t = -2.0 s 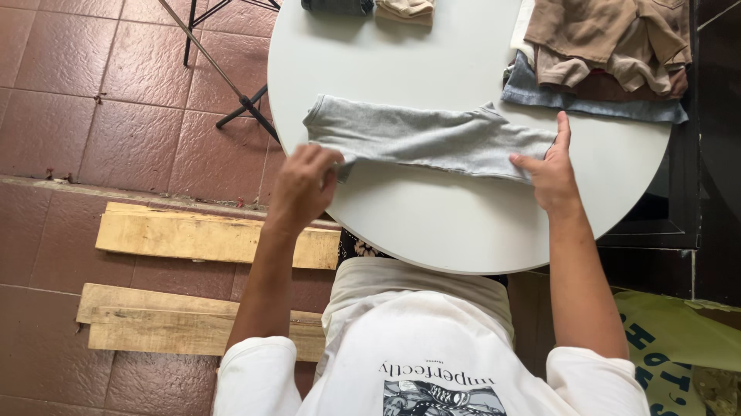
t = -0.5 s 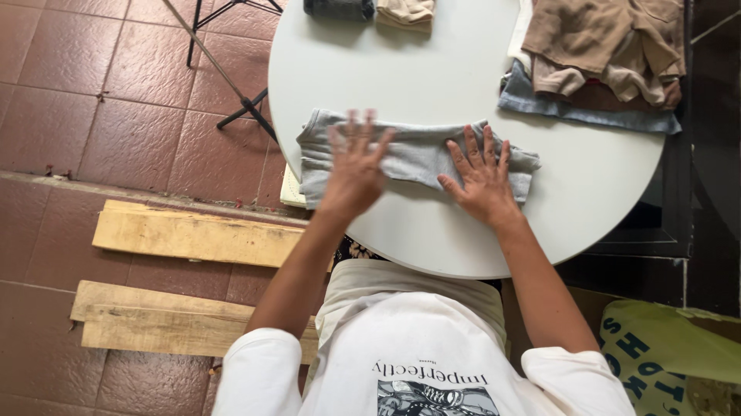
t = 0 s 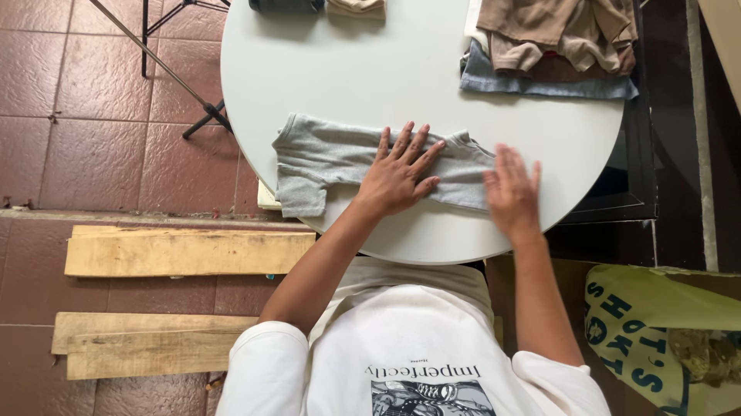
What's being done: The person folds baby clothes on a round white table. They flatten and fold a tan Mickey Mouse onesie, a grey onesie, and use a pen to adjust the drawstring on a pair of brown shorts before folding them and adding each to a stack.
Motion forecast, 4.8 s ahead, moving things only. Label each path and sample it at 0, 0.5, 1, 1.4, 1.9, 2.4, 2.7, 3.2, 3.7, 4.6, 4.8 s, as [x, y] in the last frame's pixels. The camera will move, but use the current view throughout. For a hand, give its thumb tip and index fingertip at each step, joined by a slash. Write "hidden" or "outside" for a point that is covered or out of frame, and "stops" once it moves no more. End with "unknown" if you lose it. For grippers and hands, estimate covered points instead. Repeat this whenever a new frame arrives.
grey baby onesie: [388, 162] [397, 166] [392, 162] [351, 155] [353, 164] [354, 166] [351, 163] stops
left hand: [438, 181]/[442, 142] [467, 182]/[473, 144] [480, 183]/[486, 138] [397, 154]/[405, 112] [366, 155]/[365, 136] [360, 148]/[368, 152] [383, 162]/[378, 142] [410, 138]/[404, 157] [411, 141]/[401, 143] [404, 139]/[394, 94] [404, 144]/[380, 92]
right hand: [486, 172]/[494, 148] [504, 167]/[541, 135] [502, 162]/[549, 122] [472, 114]/[472, 85] [435, 142]/[437, 130] [444, 153]/[433, 126] [433, 117]/[440, 110] [437, 143]/[452, 136] [394, 178]/[431, 118] [401, 167]/[432, 128] [397, 166]/[435, 127]

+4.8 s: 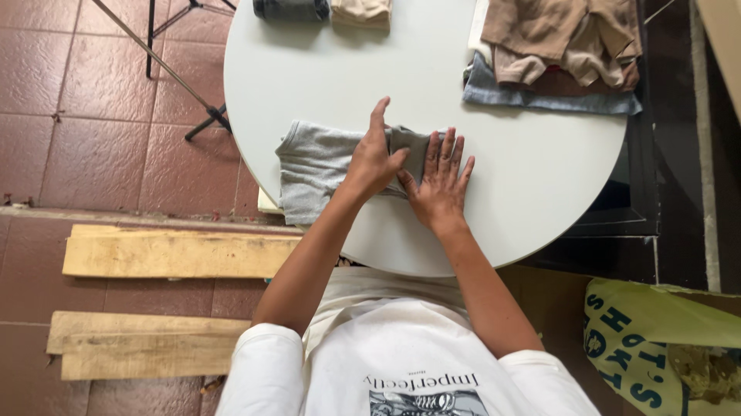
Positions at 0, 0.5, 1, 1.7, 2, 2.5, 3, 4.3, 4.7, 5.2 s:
grey baby onesie: [353, 164] [363, 165] [360, 162] [387, 170] [409, 164] [419, 176] [420, 170] [413, 156] stops
left hand: [406, 151]/[383, 97] [347, 159]/[334, 135] [316, 161]/[291, 150] [366, 174]/[368, 160] [437, 212]/[429, 179] [430, 201]/[421, 152] [423, 215]/[425, 152] [410, 204]/[422, 165] [437, 159]/[438, 128] [433, 151]/[435, 126]
right hand: [399, 172]/[437, 133] [386, 181]/[385, 144] [372, 194]/[384, 144] [394, 180]/[402, 136] [442, 163]/[442, 141] [455, 165]/[484, 140] [446, 188]/[478, 149] [408, 187]/[421, 147] stops

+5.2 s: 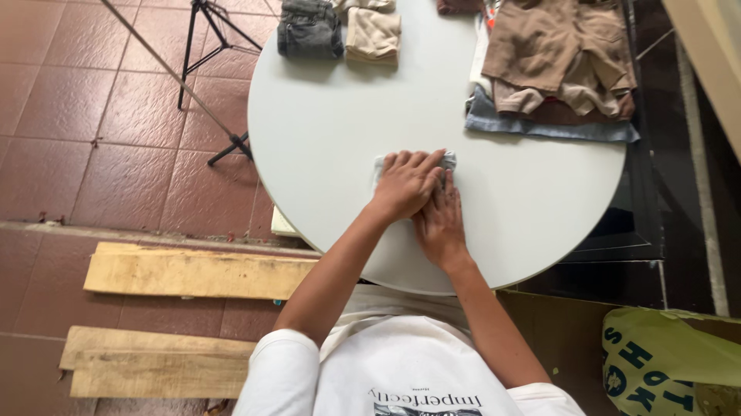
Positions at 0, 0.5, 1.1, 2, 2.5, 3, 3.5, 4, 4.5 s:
grey baby onesie: [415, 177] [395, 218] [414, 189] [421, 213] [366, 117] [389, 130] [389, 130] [389, 130] [395, 146]
folded cream garment: [373, 36] [373, 36] [373, 36] [373, 36] [373, 36] [373, 36] [384, 40] [380, 62] [379, 116]
left hand: [436, 176]/[439, 153] [411, 185]/[399, 177] [394, 164]/[382, 140] [413, 216]/[426, 184] [348, 121]/[349, 112] [359, 97]/[351, 75] [387, 59]/[394, 54] [370, 90]/[378, 86] [381, 167]/[393, 140]
right hand: [414, 209]/[425, 177] [428, 202]/[439, 191] [459, 194]/[465, 182] [433, 196]/[424, 181] [451, 140]/[446, 142] [447, 139]/[443, 142] [449, 139]/[444, 144] [449, 136]/[444, 138] [444, 144]/[440, 147]

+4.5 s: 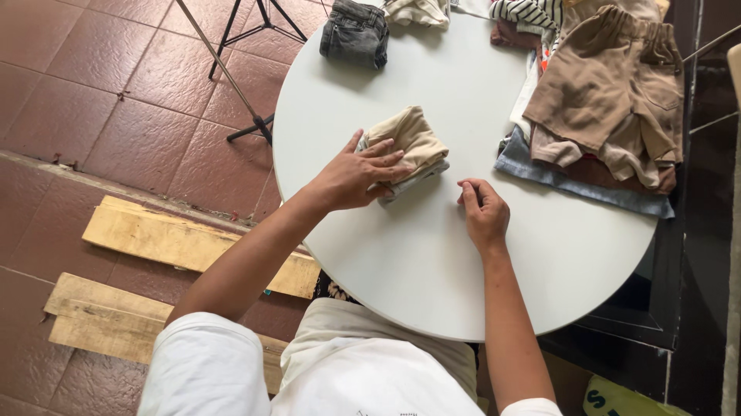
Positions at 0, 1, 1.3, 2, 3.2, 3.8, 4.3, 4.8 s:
grey baby onesie: [415, 178] [436, 72] stops
folded cream garment: [405, 142] [434, 45] stops
brown drawstring shorts: [608, 83] [608, 83] [610, 85] [424, 182] [426, 226] [427, 220] [430, 214] [414, 251]
left hand: [396, 196]/[414, 170] [555, 107]/[537, 95] [582, 92]/[563, 98] [347, 193]/[341, 181] [372, 283]/[384, 283] [381, 182]/[397, 168] [416, 215]/[418, 180] [388, 246]/[386, 203]
right hand: [466, 184]/[461, 185] [471, 178]/[465, 180] [466, 185]/[461, 190] [405, 265]/[399, 263] [475, 311]/[464, 291] [484, 232]/[494, 220] [457, 219]/[473, 201] [447, 247]/[451, 227]

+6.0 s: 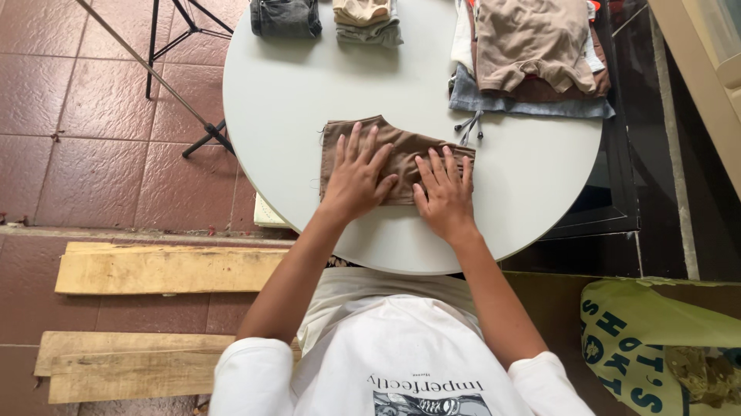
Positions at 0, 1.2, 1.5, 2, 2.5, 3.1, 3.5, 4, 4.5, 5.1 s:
brown drawstring shorts: [399, 162] [366, 184] [354, 184] [369, 183] [434, 198] [433, 199] [430, 193] [435, 196] [430, 192] [434, 190]
left hand: [395, 175]/[388, 142] [383, 174]/[396, 155] [362, 182]/[350, 156] [359, 189]/[353, 165] [409, 182]/[402, 152] [404, 180]/[399, 152] [395, 179]/[396, 168] [393, 185]/[413, 151] [398, 207]/[391, 170] [398, 231]/[402, 212]
right hand: [415, 187]/[421, 156] [406, 206]/[422, 181] [365, 221]/[370, 177] [391, 222]/[383, 183] [425, 213]/[433, 176] [444, 205]/[450, 185] [401, 226]/[414, 189] [474, 192]/[464, 182] [426, 210]/[430, 191] [407, 210]/[406, 188]

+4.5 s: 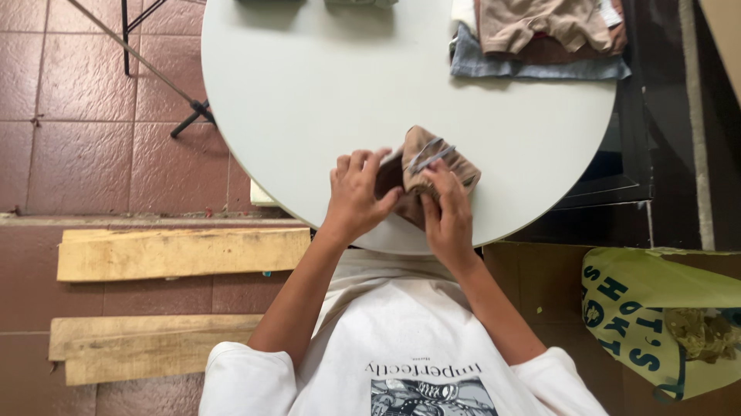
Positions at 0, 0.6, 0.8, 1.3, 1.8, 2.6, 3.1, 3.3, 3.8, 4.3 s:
brown drawstring shorts: [428, 173] [433, 170] [424, 172] [425, 173] [420, 176] [416, 173] [419, 177] [408, 176] [413, 175] [415, 175]
left hand: [395, 190]/[386, 151] [396, 215]/[400, 195] [384, 207]/[382, 196] [380, 210]/[395, 178] [396, 178]/[377, 140] [365, 153]/[374, 131] [383, 145]/[393, 116] [343, 130]/[328, 91] [381, 178]/[381, 167] [402, 198]/[396, 195]
right hand: [424, 193]/[428, 173] [405, 192]/[403, 170] [395, 198]/[394, 183] [409, 208]/[402, 193] [425, 200]/[426, 188] [420, 194]/[423, 184] [381, 174]/[378, 170] [395, 165]/[386, 167] [387, 174]/[382, 171] [404, 167]/[399, 166]

